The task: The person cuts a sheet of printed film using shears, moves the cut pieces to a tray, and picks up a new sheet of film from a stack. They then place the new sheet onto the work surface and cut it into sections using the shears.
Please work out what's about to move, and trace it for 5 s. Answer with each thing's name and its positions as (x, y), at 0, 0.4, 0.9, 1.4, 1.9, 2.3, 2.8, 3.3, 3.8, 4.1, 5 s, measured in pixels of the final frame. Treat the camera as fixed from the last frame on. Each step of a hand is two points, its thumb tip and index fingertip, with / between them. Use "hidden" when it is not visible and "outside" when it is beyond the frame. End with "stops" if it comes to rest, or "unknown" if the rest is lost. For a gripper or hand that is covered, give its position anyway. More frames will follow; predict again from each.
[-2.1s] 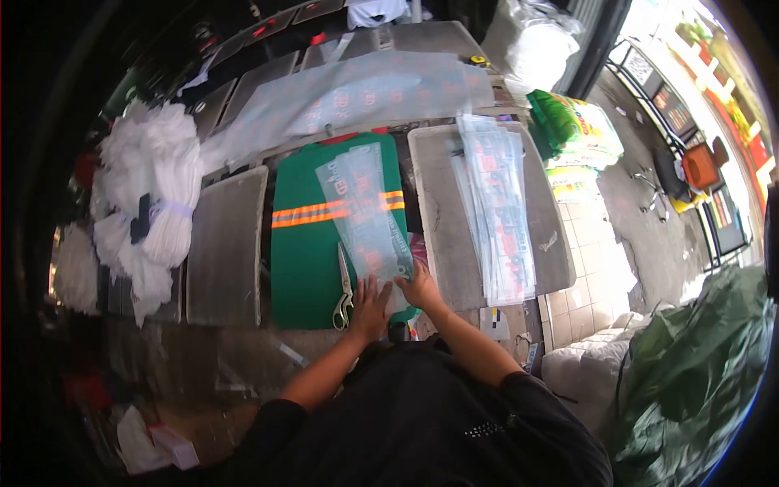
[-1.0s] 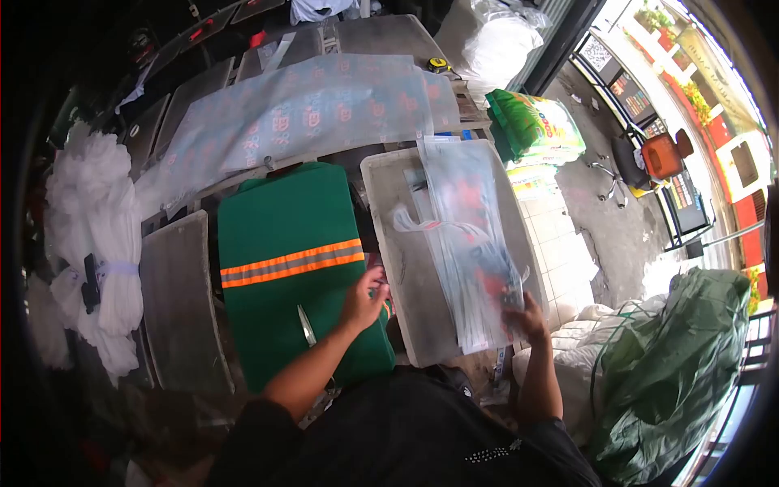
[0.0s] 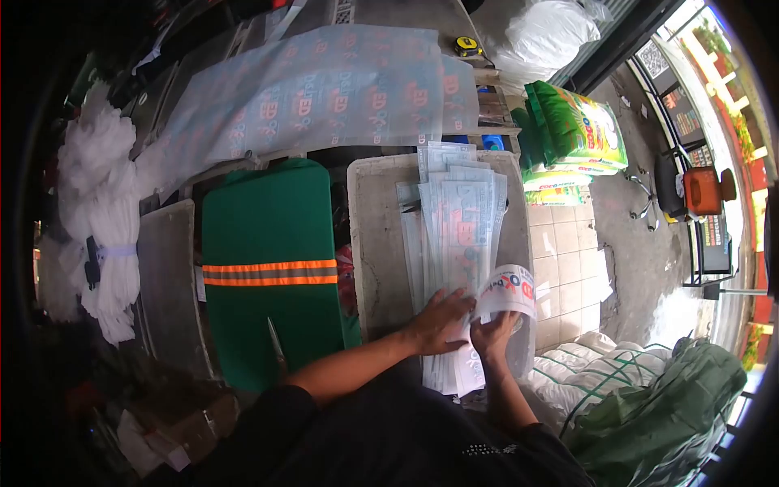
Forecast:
bunch of cut printed film strips: (465, 278) (466, 273) (451, 259) (438, 310) stops
large printed film sheet: (304, 95) (304, 95) (304, 95) (282, 104) (240, 97) (172, 140) (113, 368) (295, 287) (158, 235) (206, 219) (240, 225)
left hand: (463, 338)/(472, 302) (440, 327)/(444, 304) (357, 338)/(350, 321) (336, 365)/(333, 355) (291, 355)/(290, 344) (222, 316)/(246, 316) (151, 250)/(181, 233) (135, 215)/(134, 205) unknown
right hand: (481, 311)/(505, 286) (444, 242)/(459, 214) (419, 140)/(432, 133) (414, 116)/(434, 115) outside unknown

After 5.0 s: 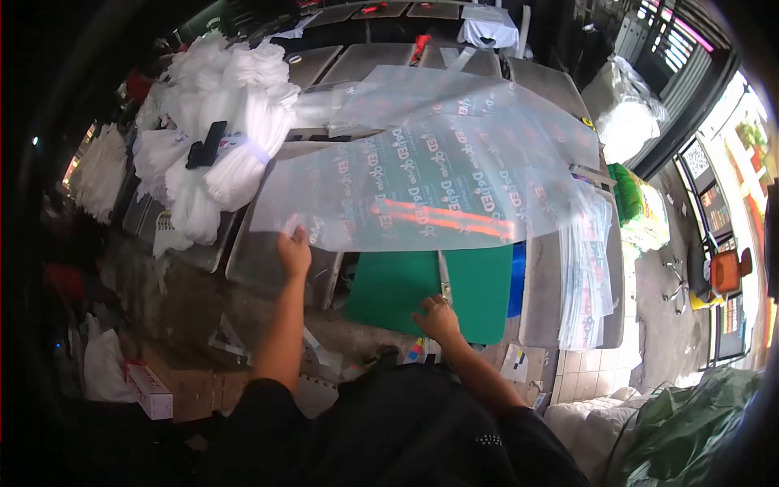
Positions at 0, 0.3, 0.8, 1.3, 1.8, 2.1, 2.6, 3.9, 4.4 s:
large printed film sheet: (420, 183) (377, 204) (347, 213) (368, 223) (363, 229) stops
metal shears: (444, 290) (458, 300) (465, 309) (476, 334) (471, 370) (454, 375) (425, 346) (429, 320) (431, 309)
left hand: (299, 223)/(294, 213) (240, 186)/(241, 174) (227, 226)/(228, 218) (277, 280)/(274, 253) (411, 314)/(415, 285) (417, 300)/(418, 278) (413, 315)/(420, 293) (419, 331)/(432, 306) (422, 329)/(435, 304)
right hand: (418, 311)/(425, 303) (438, 322)/(439, 315) (468, 329)/(472, 325) (468, 358)/(480, 352) (462, 385)/(461, 388) (455, 398)/(455, 399) (416, 359)/(415, 366) (418, 328)/(421, 338) (418, 320)/(422, 330)

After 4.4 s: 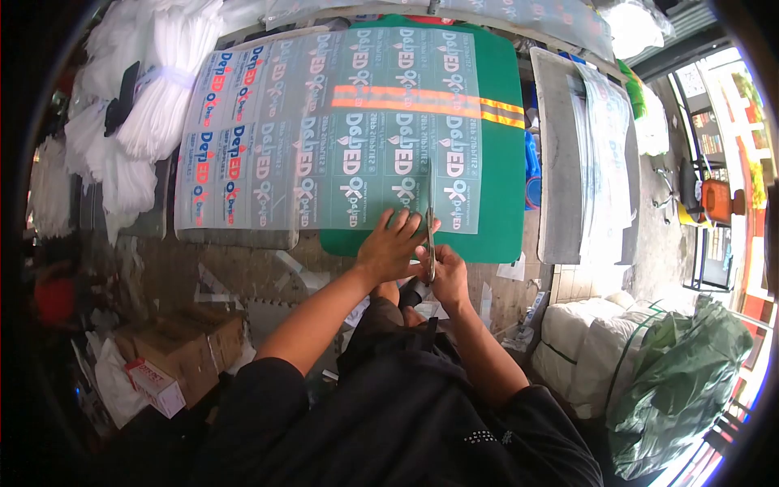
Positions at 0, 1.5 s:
metal shears: (431, 225) (432, 171)
right hand: (419, 246)/(424, 256) (421, 187)/(426, 204)

